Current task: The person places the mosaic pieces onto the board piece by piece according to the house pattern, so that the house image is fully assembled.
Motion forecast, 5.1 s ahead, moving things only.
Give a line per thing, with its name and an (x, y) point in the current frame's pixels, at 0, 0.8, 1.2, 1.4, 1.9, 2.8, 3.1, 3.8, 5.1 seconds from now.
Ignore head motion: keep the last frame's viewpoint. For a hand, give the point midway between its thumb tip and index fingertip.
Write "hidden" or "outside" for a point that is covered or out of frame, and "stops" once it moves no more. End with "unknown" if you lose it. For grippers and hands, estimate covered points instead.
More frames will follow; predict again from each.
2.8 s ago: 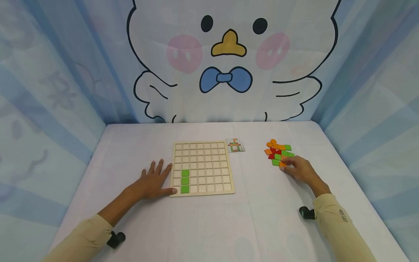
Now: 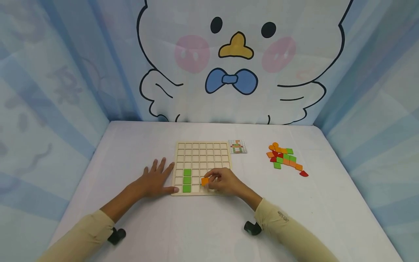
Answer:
orange square tile: (205, 181) (196, 189) stops
right hand: (208, 182) (198, 189) (198, 189) (198, 189) (200, 188) (235, 180) (256, 174) (289, 165) (299, 167)

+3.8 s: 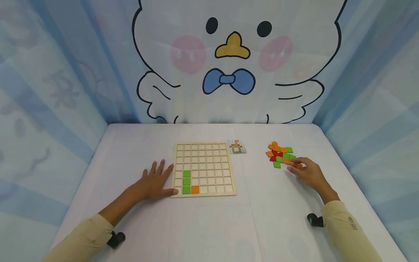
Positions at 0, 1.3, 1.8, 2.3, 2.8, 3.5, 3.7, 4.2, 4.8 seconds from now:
orange square tile: (299, 166) (300, 166) (299, 167) (295, 170) (274, 171) (242, 175) (234, 177) (216, 184) (204, 189)
right hand: (289, 164) (299, 166) (296, 166) (290, 168) (272, 172) (240, 177) (232, 179) (216, 184) (204, 189)

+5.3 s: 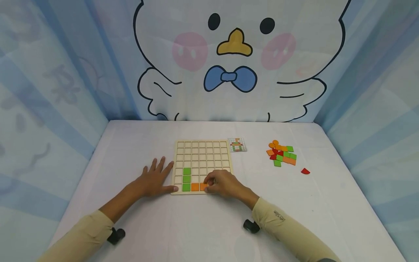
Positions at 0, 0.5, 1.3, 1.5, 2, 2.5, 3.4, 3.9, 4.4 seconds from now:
green square tile: (277, 163) (277, 163) (277, 163) (277, 163) (277, 163) (278, 163) (279, 164) (273, 162) (259, 163)
right hand: (206, 186) (208, 183) (262, 165) (272, 164) (278, 162) (277, 163) (274, 164) (268, 163) (258, 163)

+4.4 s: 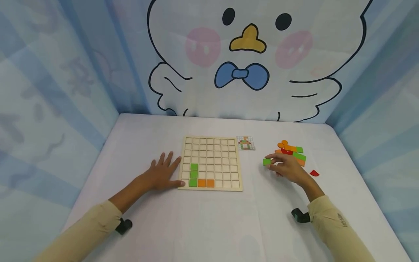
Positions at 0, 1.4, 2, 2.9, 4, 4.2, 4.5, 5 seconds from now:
green square tile: (267, 162) (219, 180) stops
right hand: (266, 162) (221, 181) (220, 184) (233, 175) (288, 158) stops

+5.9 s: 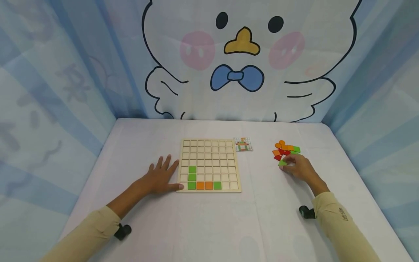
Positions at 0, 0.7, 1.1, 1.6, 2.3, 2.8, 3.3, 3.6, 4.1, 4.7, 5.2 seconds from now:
green square tile: (282, 164) (278, 165) (262, 166) (241, 169) (225, 174) (218, 177) stops
right hand: (282, 164) (274, 165) (258, 167) (240, 170) (224, 175) (217, 178) (218, 178) (218, 177) (218, 177) (218, 177) (222, 174)

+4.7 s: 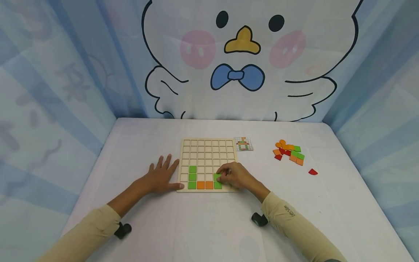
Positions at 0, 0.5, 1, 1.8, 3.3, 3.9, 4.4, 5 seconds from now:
green square tile: (301, 156) (301, 156) (301, 156) (300, 156) (298, 155) (276, 151) (251, 155) (227, 166)
right hand: (218, 177) (223, 174) (257, 160) (302, 156) (299, 154) (276, 152) (251, 156) (228, 166)

